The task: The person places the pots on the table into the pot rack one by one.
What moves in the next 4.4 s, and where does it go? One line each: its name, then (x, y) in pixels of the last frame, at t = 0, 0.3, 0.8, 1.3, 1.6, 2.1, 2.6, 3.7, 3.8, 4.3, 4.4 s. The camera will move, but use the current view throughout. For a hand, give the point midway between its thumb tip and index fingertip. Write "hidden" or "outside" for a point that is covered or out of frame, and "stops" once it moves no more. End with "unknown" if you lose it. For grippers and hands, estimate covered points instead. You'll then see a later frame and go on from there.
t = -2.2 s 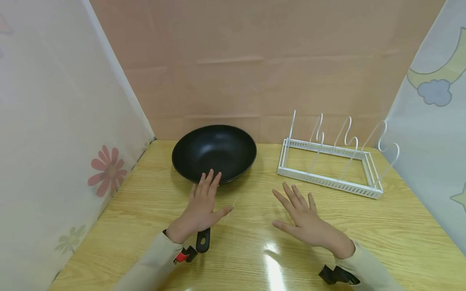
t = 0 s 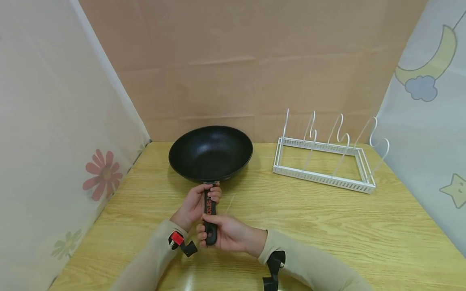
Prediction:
black wok with long handle: (211, 156) (211, 155) (211, 145) (210, 133) (206, 126) (206, 117) (215, 112) (235, 93) (238, 90) (255, 82) (258, 80)
left hand: (216, 185) (218, 184) (219, 178) (224, 172) (228, 170) (235, 167) (246, 165) (270, 161) (273, 160) (288, 159) (292, 160)
right hand: (204, 219) (208, 218) (211, 218) (218, 214) (225, 209) (238, 203) (253, 202) (281, 199) (283, 199) (296, 198) (299, 198)

